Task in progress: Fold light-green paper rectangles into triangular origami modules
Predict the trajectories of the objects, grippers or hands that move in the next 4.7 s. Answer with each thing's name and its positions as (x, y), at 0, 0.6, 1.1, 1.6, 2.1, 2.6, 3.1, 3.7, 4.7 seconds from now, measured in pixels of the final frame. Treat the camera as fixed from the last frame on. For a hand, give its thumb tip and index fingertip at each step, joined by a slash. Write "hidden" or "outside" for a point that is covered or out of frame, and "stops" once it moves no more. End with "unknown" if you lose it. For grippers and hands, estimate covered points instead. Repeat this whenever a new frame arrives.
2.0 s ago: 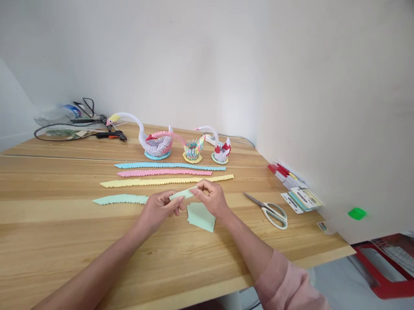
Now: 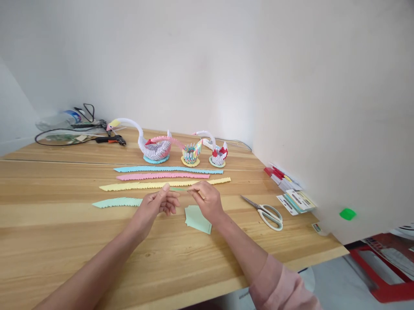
light-green paper rectangle: (180, 189) (178, 193) (174, 195) (175, 196) (178, 204) (173, 198) (174, 199) (177, 199) (180, 198)
left hand: (172, 187)/(177, 197) (177, 192)/(176, 202) (175, 191)/(174, 198) (177, 194)/(176, 199) (179, 197)/(182, 206) (174, 191)/(174, 198) (178, 195)/(176, 204) (181, 198)/(179, 207) (179, 194)/(182, 203)
right hand: (192, 190)/(187, 190) (184, 195)/(183, 191) (182, 199)/(181, 196) (183, 201)/(180, 191) (185, 203)/(178, 192) (185, 201)/(179, 192) (183, 203)/(179, 206) (182, 202)/(183, 203) (183, 198)/(186, 203)

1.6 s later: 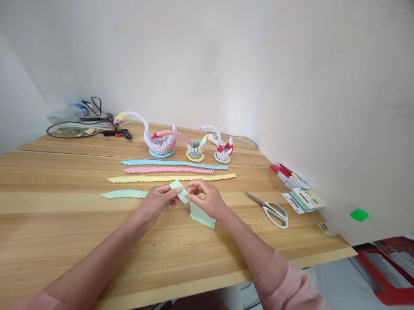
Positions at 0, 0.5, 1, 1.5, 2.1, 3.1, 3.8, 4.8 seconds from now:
left hand: (182, 189)/(181, 194) (184, 191)/(187, 201) (179, 186)/(179, 193) (184, 190)/(181, 199) (186, 193)/(184, 202) (184, 189)/(187, 198) (186, 191)/(186, 200) (186, 191)/(183, 201)
right hand: (188, 196)/(185, 186) (190, 198)/(183, 187) (190, 196)/(184, 186) (188, 198)/(183, 200) (187, 197)/(188, 198) (188, 193)/(191, 198) (189, 194)/(191, 196) (191, 187)/(193, 190)

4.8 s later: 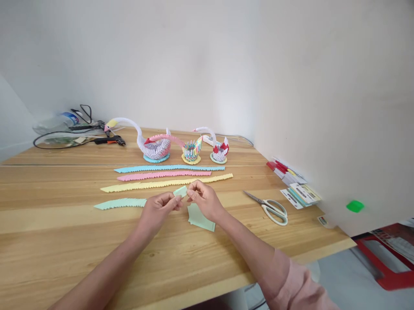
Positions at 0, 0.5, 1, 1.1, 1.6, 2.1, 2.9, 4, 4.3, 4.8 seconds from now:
left hand: (182, 196)/(180, 206) (182, 195)/(180, 203) (179, 191)/(181, 203) (182, 194)/(180, 205) (183, 198)/(183, 192) (182, 195)/(181, 189) (181, 194)/(182, 188) (181, 198)/(181, 204) (181, 198)/(181, 204) (178, 196)/(178, 203)
right hand: (187, 191)/(189, 194) (185, 194)/(186, 194) (188, 191)/(190, 194) (188, 191)/(191, 193) (188, 193)/(189, 187) (190, 189)/(186, 186) (190, 193)/(184, 185) (188, 193)/(189, 196) (187, 194)/(186, 195) (195, 184)/(193, 184)

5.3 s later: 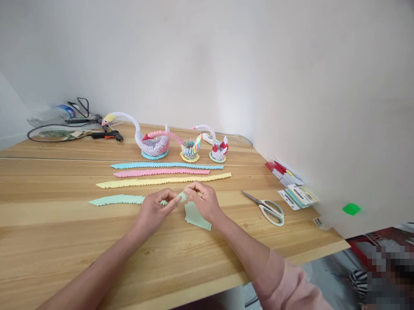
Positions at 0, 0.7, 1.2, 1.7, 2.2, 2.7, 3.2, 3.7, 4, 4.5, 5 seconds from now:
light-green paper rectangle: (182, 196) (180, 192) (178, 191) (180, 196) (183, 198) (184, 194) (184, 193) (178, 188) stops
left hand: (181, 199)/(177, 205) (176, 191)/(178, 195) (176, 191)/(177, 194) (181, 197)/(181, 201) (181, 199)/(180, 205) (181, 195)/(179, 201) (180, 193)/(182, 198) (175, 192)/(179, 188) (176, 192)/(179, 184) (178, 193)/(176, 203) (176, 192)/(176, 200)
right hand: (188, 189)/(187, 195) (185, 191)/(183, 184) (186, 193)/(180, 186) (184, 193)/(186, 192) (186, 192)/(186, 197) (186, 191)/(190, 196) (186, 190)/(186, 193) (187, 191)/(181, 180) (188, 193)/(181, 194) (186, 195)/(181, 199) (185, 196)/(178, 195)

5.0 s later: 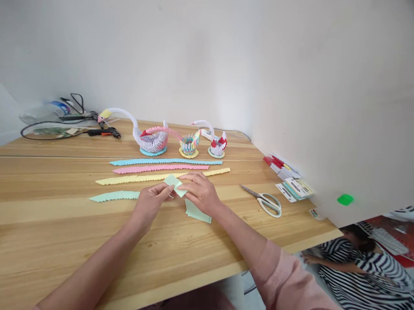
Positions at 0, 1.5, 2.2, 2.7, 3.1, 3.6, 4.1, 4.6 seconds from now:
light-green paper rectangle: (176, 185) (175, 183) (183, 194) (179, 195) (178, 194) (181, 196) stops
right hand: (185, 190)/(178, 189) (185, 184)/(184, 179) (184, 185)/(184, 186) (185, 187)/(181, 187) (189, 189)/(179, 192) (188, 189)/(180, 192) (183, 189)/(183, 194) (184, 190)/(183, 192)

